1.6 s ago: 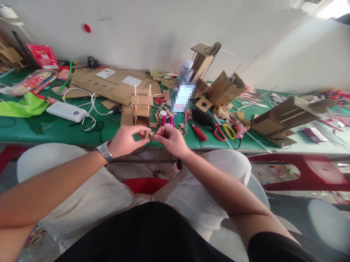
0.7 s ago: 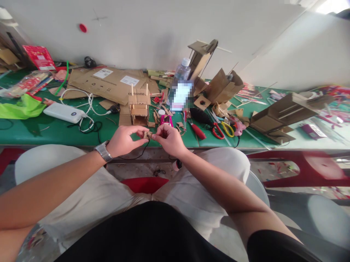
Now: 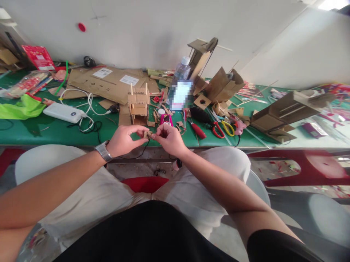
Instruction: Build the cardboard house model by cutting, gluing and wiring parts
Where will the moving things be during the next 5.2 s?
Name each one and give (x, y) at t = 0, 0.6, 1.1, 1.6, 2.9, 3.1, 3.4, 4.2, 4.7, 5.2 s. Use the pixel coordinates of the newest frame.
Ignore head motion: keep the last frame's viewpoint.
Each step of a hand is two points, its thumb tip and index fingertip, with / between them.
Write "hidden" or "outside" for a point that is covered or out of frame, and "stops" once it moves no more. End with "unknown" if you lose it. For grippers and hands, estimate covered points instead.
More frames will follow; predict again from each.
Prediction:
thin cardboard strip: (151, 134) (151, 132) (155, 132) (158, 130) (161, 131) (158, 130) (157, 130) (153, 126) (153, 126) (152, 130)
right hand: (150, 135)/(158, 135) (149, 134)/(160, 134) (155, 131)/(164, 131) (158, 129)/(165, 129) (162, 125)/(166, 124) (162, 126)/(166, 125) (158, 134)/(164, 126) (158, 132)/(153, 128) (156, 131)/(155, 126) (155, 132)/(155, 131)

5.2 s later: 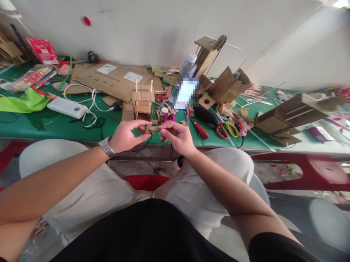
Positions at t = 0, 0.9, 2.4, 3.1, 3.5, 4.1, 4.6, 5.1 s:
thin cardboard strip: (156, 128) (156, 128) (183, 108) (250, 87) (306, 91) (198, 110) (159, 134) (158, 134)
left hand: (150, 134)/(151, 124) (150, 135)/(152, 125) (150, 137)/(144, 130) (149, 137)/(141, 130) (149, 137)/(143, 130) (149, 137)/(144, 130) (153, 141)/(152, 133) (154, 141)/(153, 130)
right hand: (160, 131)/(159, 129) (159, 131)/(159, 129) (179, 110)/(184, 112) (240, 95)/(249, 95) (291, 103)/(297, 99) (201, 111)/(202, 109) (158, 139)/(157, 131) (153, 141)/(155, 131)

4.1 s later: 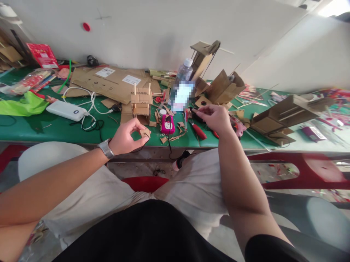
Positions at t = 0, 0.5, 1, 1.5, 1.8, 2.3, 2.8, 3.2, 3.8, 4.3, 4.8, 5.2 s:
small cardboard square with hole: (145, 133) (151, 136) (152, 135) (151, 135) (152, 137) stops
thin cardboard strip: (195, 111) (157, 135) stops
left hand: (148, 138)/(143, 132) (152, 142)/(151, 134) (153, 142)/(151, 131) (152, 141)/(152, 131) (151, 144)/(152, 134) (152, 146)/(153, 136) stops
right hand: (198, 112)/(199, 111) (157, 140)/(156, 132) (152, 142)/(153, 132) (156, 137)/(155, 132) (156, 134)/(155, 135) (153, 138)/(156, 138) (154, 137)/(156, 138) (154, 136)/(157, 138) (153, 138)/(156, 137) (152, 138)/(156, 137) (154, 136)/(157, 138) (156, 137)/(157, 135)

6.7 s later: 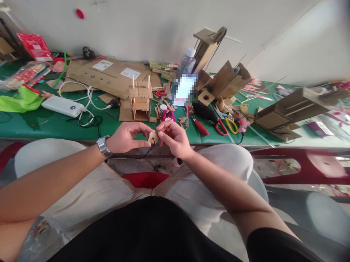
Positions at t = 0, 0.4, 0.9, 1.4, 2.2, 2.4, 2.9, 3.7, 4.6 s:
right hand: (158, 133)/(159, 130) (160, 133)/(156, 133) (153, 138)/(154, 137) (151, 138)/(158, 135) (154, 135)/(157, 133) (156, 135)/(156, 134) (157, 137)/(156, 139) (157, 137)/(155, 139) (157, 139)/(157, 136)

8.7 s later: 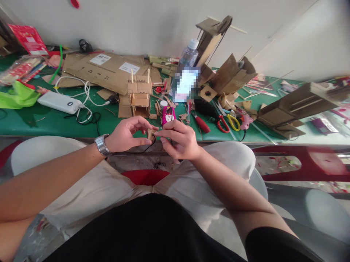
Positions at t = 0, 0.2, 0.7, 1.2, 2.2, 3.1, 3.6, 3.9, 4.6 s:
thin cardboard strip: (154, 131) (154, 131) (154, 131) (154, 131) (155, 131) (159, 128) (164, 128) (166, 129) (157, 131)
right hand: (164, 138)/(155, 136) (163, 138)/(155, 136) (163, 138)/(155, 137) (165, 136)/(154, 136) (166, 136)/(156, 137) (166, 130)/(160, 129) (165, 131)/(169, 128) (165, 130)/(173, 131) (155, 136)/(161, 129)

